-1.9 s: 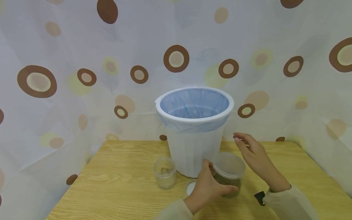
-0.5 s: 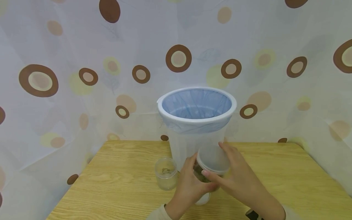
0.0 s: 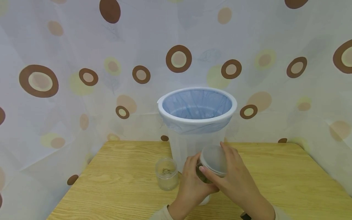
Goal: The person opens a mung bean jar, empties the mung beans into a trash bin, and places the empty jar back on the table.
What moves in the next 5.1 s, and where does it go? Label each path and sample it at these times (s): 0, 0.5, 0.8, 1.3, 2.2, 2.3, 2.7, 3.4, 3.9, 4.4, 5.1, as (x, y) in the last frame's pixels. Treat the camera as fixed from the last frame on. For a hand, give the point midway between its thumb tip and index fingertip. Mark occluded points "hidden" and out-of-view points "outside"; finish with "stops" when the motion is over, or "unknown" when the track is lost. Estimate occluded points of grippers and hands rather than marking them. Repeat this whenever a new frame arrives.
right hand: (215, 153) (214, 154) (211, 155) (210, 156) (208, 159) (208, 160) (209, 159) (210, 158) stops

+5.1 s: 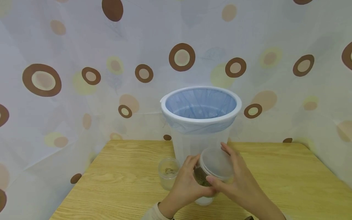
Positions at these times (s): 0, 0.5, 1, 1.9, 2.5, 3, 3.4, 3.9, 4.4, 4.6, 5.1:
clear plastic mung bean jar: (210, 172) (212, 172) (212, 173) (215, 175) (216, 176) (216, 176) (216, 176) (216, 177) (217, 178) stops
translucent plastic jar lid: (217, 163) (220, 164) (220, 165) (223, 169) (224, 171) (224, 170) (224, 170) (224, 171) (225, 172) stops
left hand: (217, 168) (217, 170) (218, 170) (220, 174) (221, 175) (222, 176) (221, 175) (221, 175) (222, 177) stops
right hand: (217, 157) (219, 157) (220, 158) (221, 160) (220, 158) (220, 162) (218, 163) (221, 161) (221, 163) stops

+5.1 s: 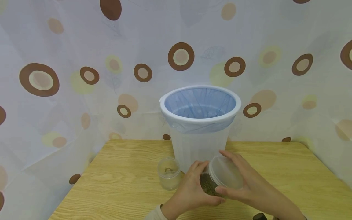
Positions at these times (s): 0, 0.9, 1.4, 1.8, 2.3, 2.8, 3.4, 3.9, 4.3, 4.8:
clear plastic mung bean jar: (217, 178) (218, 181) (218, 184) (219, 185) (220, 189) (219, 186) (219, 182) (216, 178) (215, 176) (213, 174)
translucent plastic jar lid: (226, 173) (228, 176) (228, 180) (228, 182) (230, 187) (231, 182) (233, 174) (243, 167) (240, 165) (236, 170)
left hand: (222, 178) (222, 180) (223, 182) (223, 183) (224, 185) (225, 184) (222, 179) (218, 174) (217, 173) (215, 171)
right hand: (221, 165) (221, 167) (223, 173) (225, 177) (230, 182) (231, 177) (237, 169) (246, 162) (241, 161) (238, 167)

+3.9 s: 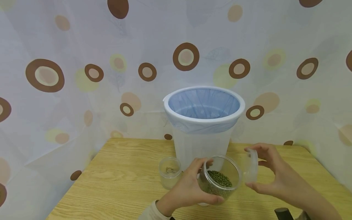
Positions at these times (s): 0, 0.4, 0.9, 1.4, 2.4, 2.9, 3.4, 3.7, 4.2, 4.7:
clear plastic mung bean jar: (219, 179) (218, 177) (216, 175) stops
translucent plastic jar lid: (251, 167) (246, 166) (241, 171) (236, 174) (237, 171) (237, 173) (236, 177) (236, 178) stops
left hand: (221, 175) (219, 174) (217, 172) stops
right hand: (249, 164) (244, 162) (240, 168) (235, 173) (238, 168) (238, 170) (239, 174) (238, 176) (238, 175) (248, 158)

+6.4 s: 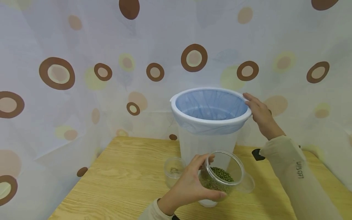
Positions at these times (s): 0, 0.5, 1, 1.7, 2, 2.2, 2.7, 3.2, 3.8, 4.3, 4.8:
clear plastic mung bean jar: (222, 175) (223, 176) (221, 172) (182, 134) (168, 113) (167, 99) (178, 83) (186, 83) (192, 86) (194, 88) (194, 89)
left hand: (223, 171) (225, 172) (222, 169) (186, 132) (174, 110) (172, 99) (182, 84) (189, 84) (197, 87) (199, 90) (199, 91)

